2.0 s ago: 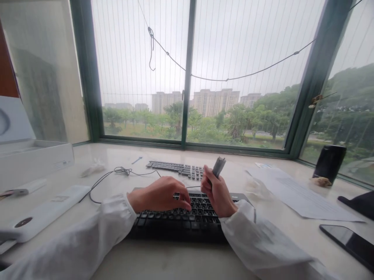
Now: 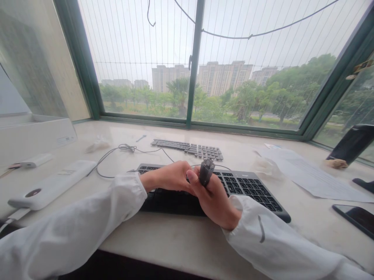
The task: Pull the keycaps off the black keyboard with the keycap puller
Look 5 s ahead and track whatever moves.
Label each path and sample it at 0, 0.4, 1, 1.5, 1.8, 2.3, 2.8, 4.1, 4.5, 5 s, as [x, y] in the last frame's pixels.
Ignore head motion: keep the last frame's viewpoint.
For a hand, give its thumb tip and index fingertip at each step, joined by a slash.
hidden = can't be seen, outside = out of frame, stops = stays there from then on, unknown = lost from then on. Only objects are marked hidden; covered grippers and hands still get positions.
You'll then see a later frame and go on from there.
dark keycap puller with brush end: [206, 174] [200, 183] [210, 175] [235, 145] [223, 167] [223, 176] [218, 162] [216, 162] [218, 157] [218, 157]
black keycap: hidden hidden hidden hidden hidden hidden [206, 177] [200, 169] [203, 167] [203, 165]
left hand: [197, 191]/[196, 189] [190, 190]/[189, 190] [200, 194]/[197, 192] [204, 195]/[200, 193] [205, 186]/[199, 186] [205, 176]/[200, 178] [211, 187]/[211, 168] [206, 175]/[196, 169] [207, 172]/[203, 164] [202, 169]/[205, 158]
right hand: [190, 176]/[197, 188] [187, 184]/[188, 191] [192, 175]/[198, 185] [217, 145]/[225, 162] [217, 181]/[222, 179] [224, 194]/[223, 192] [209, 173]/[204, 179] [205, 170]/[206, 179] [208, 166]/[216, 172] [207, 165]/[210, 171]

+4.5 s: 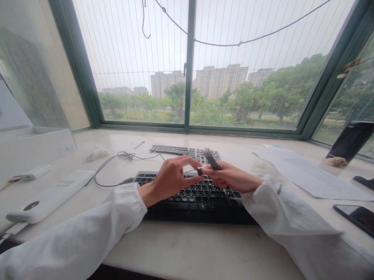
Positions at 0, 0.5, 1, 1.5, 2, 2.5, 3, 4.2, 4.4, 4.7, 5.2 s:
left hand: [203, 177]/[199, 169] [199, 174]/[201, 162] [199, 173]/[201, 165] [201, 176]/[202, 165] [203, 181]/[195, 174] [203, 176]/[201, 175] [184, 157]/[183, 155] [182, 155]/[182, 155] [183, 155]/[182, 155] [183, 155]/[182, 155] [193, 172]/[192, 170]
right hand: [204, 171]/[213, 177] [203, 170]/[207, 175] [203, 170]/[204, 174] [202, 169]/[207, 176] [201, 172]/[212, 182] [202, 173]/[204, 183] [219, 166]/[219, 169] [218, 168]/[217, 171] [218, 169]/[217, 172] [217, 169]/[217, 171] [219, 162]/[218, 167]

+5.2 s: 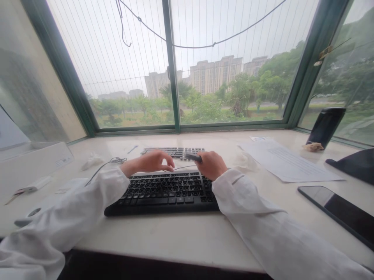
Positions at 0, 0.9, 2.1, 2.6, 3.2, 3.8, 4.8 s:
dark keycap puller with brush end: [195, 158] [187, 157] [177, 161] [168, 171] [166, 177] [165, 181] [172, 171]
left hand: [173, 171]/[174, 169] [170, 199]/[172, 194] [167, 196]/[171, 193] [166, 199]/[168, 195] [168, 196]/[166, 193] [165, 191]/[159, 190] [169, 191]/[171, 187]
right hand: [198, 159]/[199, 163] [176, 155]/[183, 169] [167, 163]/[173, 175] [156, 176]/[163, 187] [153, 179]/[162, 191] [152, 183]/[161, 193] [158, 173]/[167, 182]

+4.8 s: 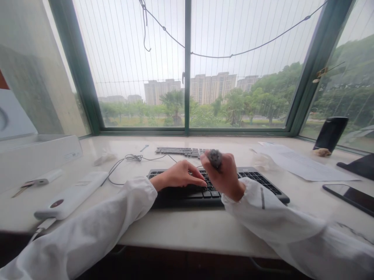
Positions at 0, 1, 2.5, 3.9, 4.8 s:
dark keycap puller with brush end: [215, 160] [207, 157] [210, 151] [210, 154] [208, 156]
black keycap: hidden [195, 162] [175, 156] hidden hidden
left hand: [205, 184]/[200, 181] [195, 163]/[194, 164] [177, 157]/[177, 155] [182, 154]/[182, 153] [183, 154]/[184, 149]
right hand: [200, 163]/[210, 171] [198, 165]/[199, 159] [212, 153]/[212, 154] [216, 157]/[215, 158] [215, 159]/[215, 160]

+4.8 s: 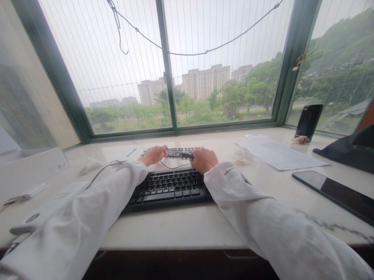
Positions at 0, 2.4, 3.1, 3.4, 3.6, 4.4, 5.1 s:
dark keycap puller with brush end: [187, 156] [171, 158] [170, 161] [171, 159] [173, 159] [173, 158] [170, 160]
left hand: [167, 155]/[168, 151] [167, 193]/[170, 188] stops
right hand: [193, 158]/[194, 159] [158, 160]/[168, 172] [158, 164]/[166, 176] [159, 162]/[166, 174] [159, 161]/[167, 172] [161, 159]/[167, 171] [157, 162]/[166, 174]

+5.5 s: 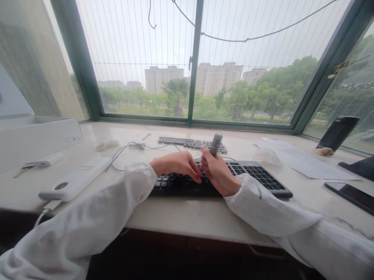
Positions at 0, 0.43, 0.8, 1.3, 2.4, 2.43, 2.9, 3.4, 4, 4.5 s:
dark keycap puller with brush end: [214, 148] [212, 150] [208, 158] [204, 193] [206, 150] stops
left hand: [203, 183]/[202, 178] [201, 182]/[199, 178] [201, 179]/[196, 176] [197, 175]/[195, 176] [194, 152]/[195, 150] [194, 152]/[195, 150] [194, 153]/[201, 148] [197, 148]/[200, 144] [197, 148]/[203, 144] [197, 150]/[199, 146]
right hand: [201, 145]/[208, 159] [198, 152]/[204, 167] [194, 159]/[201, 173] [187, 177]/[197, 187] [210, 152]/[204, 151] [210, 152]/[204, 151] [208, 153]/[202, 153] [208, 153]/[201, 144] [208, 153]/[201, 146] [211, 155]/[201, 146]

